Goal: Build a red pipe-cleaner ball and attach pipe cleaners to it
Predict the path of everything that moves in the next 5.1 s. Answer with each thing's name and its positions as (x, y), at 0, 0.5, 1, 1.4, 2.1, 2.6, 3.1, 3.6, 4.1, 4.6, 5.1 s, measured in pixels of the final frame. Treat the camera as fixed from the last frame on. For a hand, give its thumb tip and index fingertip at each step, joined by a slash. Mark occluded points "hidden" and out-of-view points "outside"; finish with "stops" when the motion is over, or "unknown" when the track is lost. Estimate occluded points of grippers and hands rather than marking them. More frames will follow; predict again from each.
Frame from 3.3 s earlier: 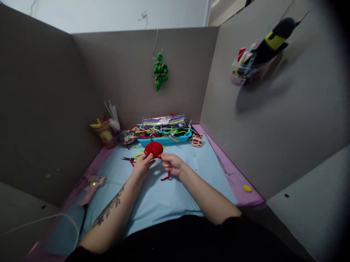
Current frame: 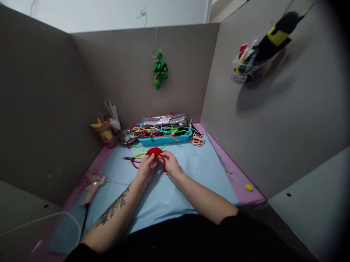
left hand: (155, 153)/(156, 153) (159, 156)/(159, 155) (160, 158)/(160, 151) (161, 158)/(161, 153) (160, 158)/(160, 154) (153, 153)/(153, 151) (149, 151)/(151, 150) (154, 154)/(155, 154) stops

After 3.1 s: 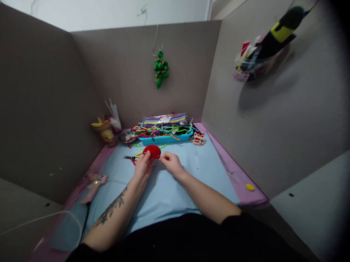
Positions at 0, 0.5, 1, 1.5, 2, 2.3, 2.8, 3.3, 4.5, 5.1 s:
red pipe-cleaner ball: (152, 151) (156, 151) (157, 150) (158, 151) (157, 150) (157, 150) (155, 152) (152, 152) (154, 152) (161, 158)
left hand: (150, 150)/(152, 150) (155, 153)/(156, 153) (154, 152)/(154, 155) (155, 153)/(155, 158) (154, 153)/(154, 158) (156, 154)/(155, 156) (156, 153)/(157, 153) (149, 150)/(154, 150) (153, 153)/(153, 151) (156, 155)/(154, 154)
right hand: (160, 159)/(162, 163) (160, 153)/(161, 155) stops

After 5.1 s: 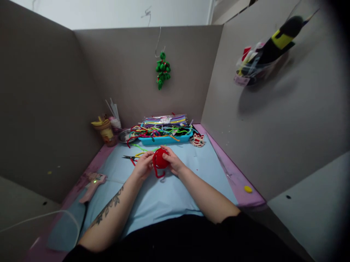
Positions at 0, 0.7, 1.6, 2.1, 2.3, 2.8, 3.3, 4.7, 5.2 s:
red pipe-cleaner ball: (161, 158) (164, 156) (162, 159) (161, 161) (162, 161) (158, 156) (154, 152) stops
left hand: (156, 155)/(154, 155) (158, 158)/(156, 157) (156, 158)/(155, 159) (156, 159)/(153, 163) (156, 158)/(155, 161) (156, 156)/(157, 158) (152, 152)/(153, 153) stops
right hand: (163, 154)/(162, 147) (160, 158)/(167, 145) (161, 158)/(163, 149) (160, 160)/(161, 151) (160, 158)/(161, 152) (161, 156)/(163, 148) (159, 159)/(158, 161) (162, 157)/(163, 159) (161, 158)/(161, 158)

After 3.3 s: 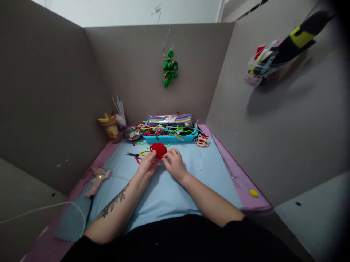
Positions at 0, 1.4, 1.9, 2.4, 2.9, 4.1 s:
left hand: (156, 150)/(157, 151) (162, 155)/(161, 149) (161, 153)/(159, 151) (157, 151)/(155, 151) (156, 151)/(154, 150) (160, 153)/(159, 150)
right hand: (163, 158)/(162, 159) (166, 155)/(167, 158) (165, 157)/(165, 157) (168, 160)/(167, 161) (166, 155)/(167, 156) (167, 152)/(169, 152)

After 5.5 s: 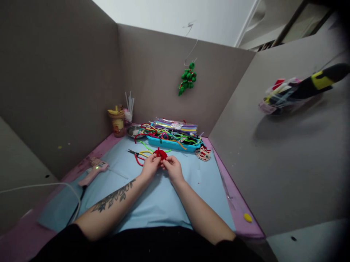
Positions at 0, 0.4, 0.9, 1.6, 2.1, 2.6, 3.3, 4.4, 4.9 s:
red pipe-cleaner ball: (160, 155) (165, 160) (170, 161) (163, 155) (162, 155) (160, 155) (162, 151) (165, 154) (165, 154)
left hand: (163, 158)/(163, 156) (164, 164)/(166, 159) (167, 166)/(170, 163) (165, 161)/(165, 158) (165, 160)/(162, 159) (165, 161)/(161, 158) (166, 160)/(164, 154) (163, 155)/(162, 154) (165, 156)/(164, 154)
right hand: (163, 160)/(166, 161) (169, 159)/(169, 155) (174, 155)/(172, 150) (168, 161)/(166, 161) (169, 161)/(167, 161) (167, 162)/(165, 161) (167, 158)/(167, 158) (169, 156)/(168, 160) (169, 157)/(169, 163)

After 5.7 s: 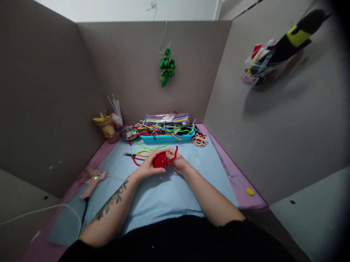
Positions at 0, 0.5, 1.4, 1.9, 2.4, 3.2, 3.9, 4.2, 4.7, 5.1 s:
red pipe-cleaner ball: (160, 160) (158, 156) (159, 158) (161, 162) (160, 157) (162, 159) (158, 156) (158, 156) (158, 156) (157, 153)
left hand: (164, 172)/(164, 152) (165, 164)/(159, 148) (165, 164)/(161, 151) (168, 170)/(165, 155) (167, 166)/(159, 147) (163, 165)/(164, 150) (165, 162)/(157, 146) (165, 163)/(158, 147) (166, 163)/(158, 145) (162, 158)/(153, 144)
right hand: (165, 153)/(165, 154) (160, 159)/(162, 160) (160, 159)/(163, 160) (164, 155)/(166, 156) (166, 151)/(166, 151) (164, 153)/(165, 155) (161, 158)/(163, 161) stops

